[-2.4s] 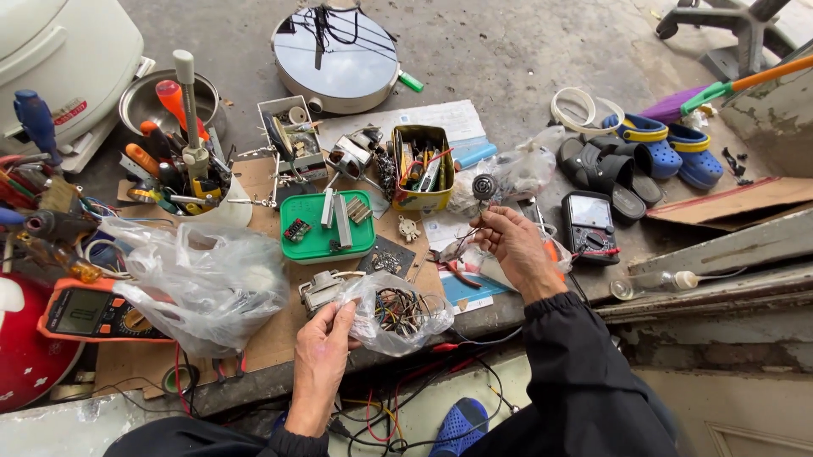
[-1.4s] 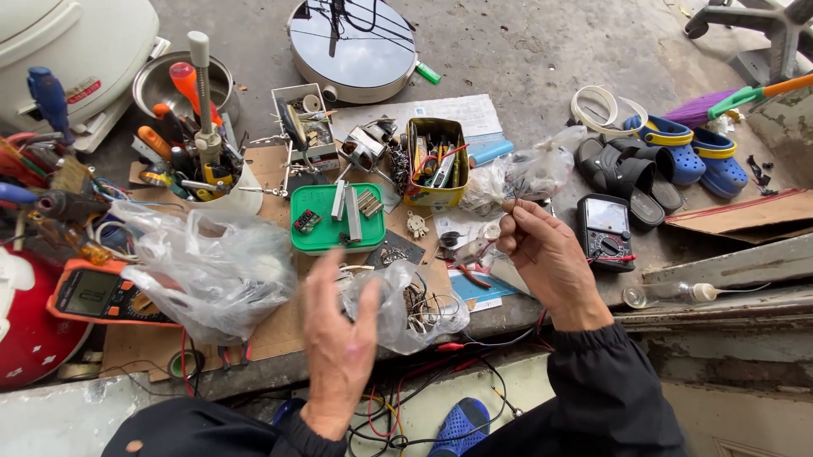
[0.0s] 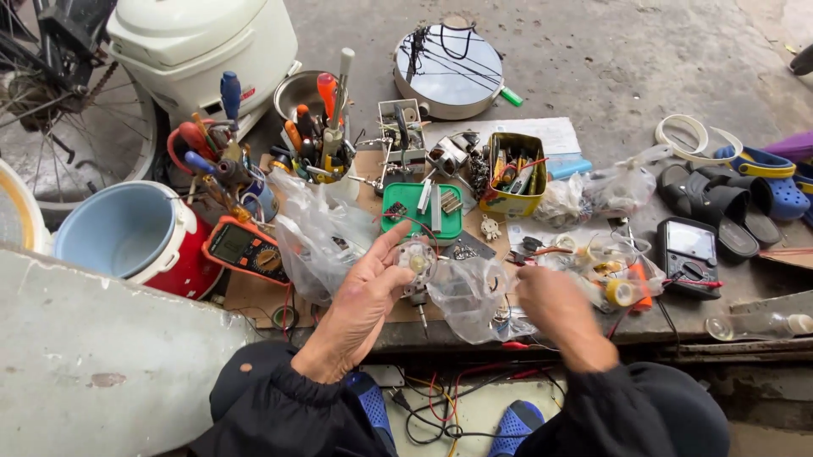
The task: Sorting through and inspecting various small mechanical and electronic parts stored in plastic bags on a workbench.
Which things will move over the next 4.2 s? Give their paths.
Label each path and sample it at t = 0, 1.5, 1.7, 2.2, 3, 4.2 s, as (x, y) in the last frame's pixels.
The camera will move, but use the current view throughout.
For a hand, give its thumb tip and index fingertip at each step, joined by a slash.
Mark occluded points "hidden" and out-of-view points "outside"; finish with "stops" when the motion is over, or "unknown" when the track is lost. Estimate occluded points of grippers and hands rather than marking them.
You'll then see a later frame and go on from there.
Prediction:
clear round timer with red wires: (415, 258) (466, 198) (471, 201) (486, 204) (456, 206) (461, 207)
left hand: (412, 277)/(409, 220) (467, 208)/(469, 191) (470, 212)/(467, 199) (486, 226)/(466, 173) (463, 221)/(451, 189) (473, 221)/(459, 195)
right hand: (524, 290)/(521, 284) (478, 193)/(468, 194) (482, 191)/(471, 192) (512, 186)/(501, 177) (527, 182)/(521, 175) (475, 213)/(467, 234)

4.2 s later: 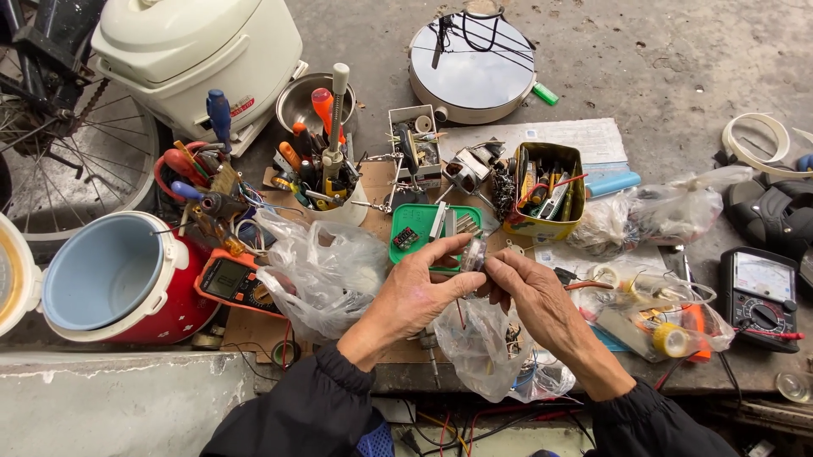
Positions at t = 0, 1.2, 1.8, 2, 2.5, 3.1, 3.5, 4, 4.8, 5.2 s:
clear round timer with red wires: (474, 254) (483, 262) (482, 270) (507, 244) (568, 243) (566, 245) (562, 245) (604, 210) (700, 165) (700, 165)
plastic bag of wired parts: (495, 349) (495, 349) (495, 349) (495, 349) (495, 349) (495, 349) (495, 349) (495, 349) (495, 337) (472, 367)
left hand: (485, 282)/(472, 238) (480, 290)/(481, 247) (480, 253)/(478, 256) (504, 266)/(494, 231) (544, 266)/(547, 222) (530, 250)/(535, 243) (521, 244)/(533, 242) (489, 242)/(502, 252) (468, 350)/(456, 343) (468, 290)/(460, 256)
right hand: (491, 260)/(482, 283) (504, 259)/(493, 290) (491, 277)/(492, 267) (506, 276)/(497, 267) (593, 255)/(554, 232) (577, 254)/(550, 229) (576, 251)/(547, 232) (624, 194)/(606, 195) (506, 259)/(520, 242) (520, 263)/(513, 242)

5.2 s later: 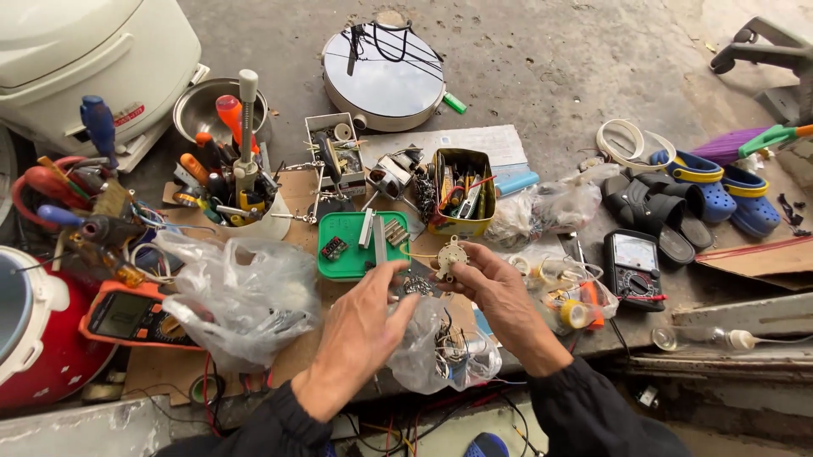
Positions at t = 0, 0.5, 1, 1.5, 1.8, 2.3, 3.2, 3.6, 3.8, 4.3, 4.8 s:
beige timer switch with yellow wire: (451, 258) (428, 297) (421, 288) (423, 290) (416, 297) (410, 303) (413, 294) (407, 296) stops
left hand: (412, 297)/(402, 264) (415, 284)/(421, 274) (406, 281)/(404, 279) (416, 301)/(412, 288) (415, 301)/(411, 291) (406, 290)/(409, 287) (399, 282)/(405, 277) (402, 286)/(399, 281) (407, 288)/(401, 283) stops
right hand: (458, 266)/(449, 247) (451, 289)/(432, 264) (439, 290)/(433, 258) (432, 302)/(433, 263) (428, 311)/(424, 270) (415, 326)/(417, 267) (421, 308)/(416, 262) (431, 306)/(413, 273) (446, 295)/(410, 283) (458, 288)/(418, 289) (458, 287)/(418, 287)

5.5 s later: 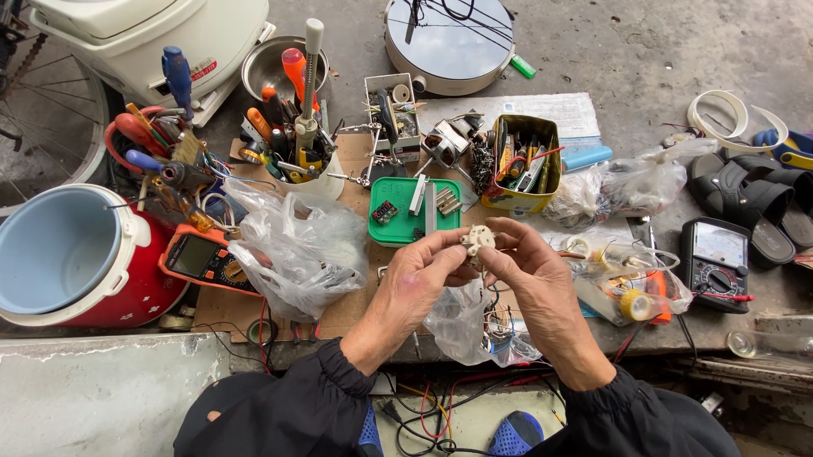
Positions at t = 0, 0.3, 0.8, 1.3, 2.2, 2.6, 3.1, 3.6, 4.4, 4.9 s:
beige timer switch with yellow wire: (478, 240) (482, 237) (484, 239) (483, 241) (485, 239) (585, 202) (668, 125) (701, 120) stops
plastic bag of wired parts: (478, 326) (478, 326) (478, 326) (478, 326) (478, 326) (478, 326) (496, 329) (497, 325) (502, 320) (494, 332)
small plastic bag of electronic components: (577, 196) (577, 196) (577, 196) (577, 196) (577, 196) (577, 196) (577, 196) (587, 205) (629, 222) (530, 232)
left hand: (469, 248)/(480, 234) (463, 242)/(473, 228) (463, 243)/(473, 229) (460, 244)/(470, 231) (462, 243)/(470, 228) (528, 312)/(494, 260) (454, 319)/(464, 281) (460, 315)/(465, 286) (463, 295)/(467, 281) (529, 264)/(512, 211)
right hand: (487, 252)/(491, 218) (510, 236)/(505, 208) (515, 237)/(501, 226) (517, 236)/(500, 230) (527, 230)/(506, 234) (612, 203)/(601, 206) (672, 153)/(661, 159) (602, 211)/(604, 211) (663, 223)/(645, 210) (568, 236)/(566, 210)

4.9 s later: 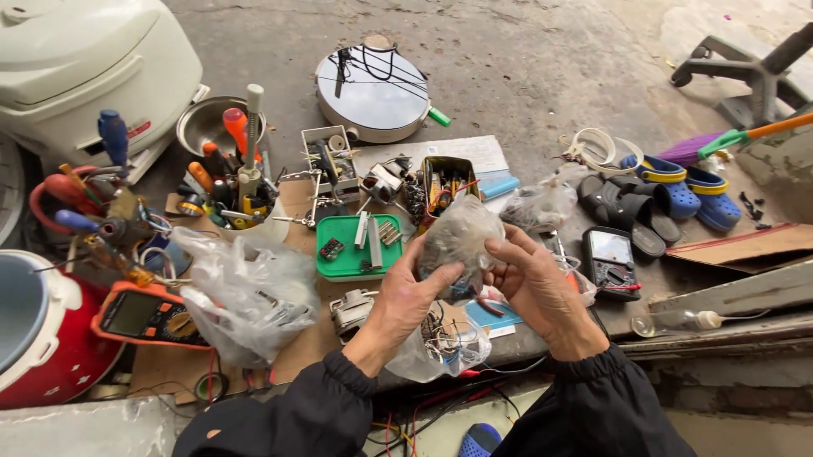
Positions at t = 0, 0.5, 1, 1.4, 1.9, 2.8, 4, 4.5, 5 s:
small plastic bag of electronic components: (459, 244) (444, 257) (455, 255) (455, 255) (474, 270) (487, 293) (484, 287) (487, 277) (482, 303)
left hand: (461, 270)/(442, 228) (449, 258)/(450, 280) (431, 248)/(444, 264) (425, 253)/(403, 239) (469, 279)/(460, 269) (458, 294)/(473, 268) (459, 296)/(448, 290) (443, 281)/(444, 267) (448, 281)/(449, 277)
right hand: (490, 245)/(486, 224) (480, 242)/(483, 224) (496, 238)/(499, 219) (492, 242)/(495, 212) (487, 245)/(484, 211) (496, 249)/(487, 228) (471, 289)/(480, 288) (510, 285)/(508, 287) (509, 289)/(490, 292)

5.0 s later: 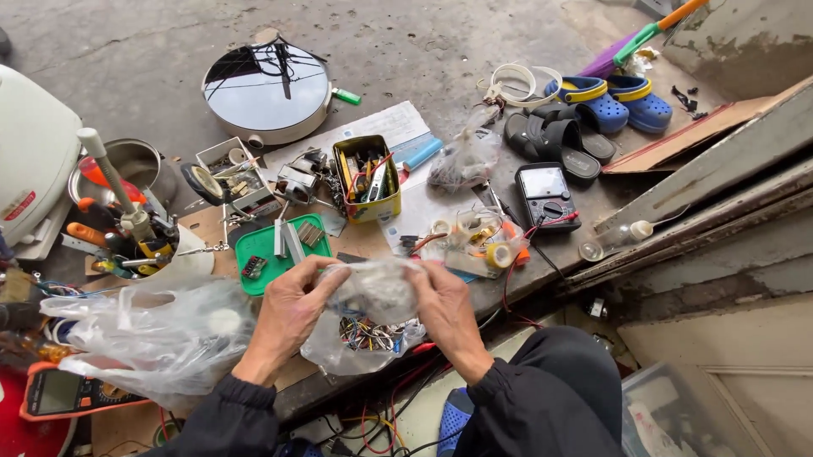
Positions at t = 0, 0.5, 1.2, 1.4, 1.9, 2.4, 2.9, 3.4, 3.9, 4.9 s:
small plastic bag of electronic components: (376, 289) (386, 292) (355, 317) (354, 316) (309, 395) (229, 444) (210, 454) (199, 454) (208, 443) outside
left hand: (346, 276)/(348, 271) (371, 288)/(367, 291) (296, 292)/(300, 281) (289, 295)/(294, 285) (239, 377)/(220, 314) outside/(159, 455) outside outside stops
right hand: (409, 266)/(396, 273) (429, 268)/(416, 282) (413, 297)/(401, 301) (416, 312)/(403, 301) (402, 444)/(389, 438) (304, 450)/(271, 425) (270, 427)/(280, 398) (237, 427)/(234, 413) (237, 415)/(239, 409) (252, 428)/(252, 420)

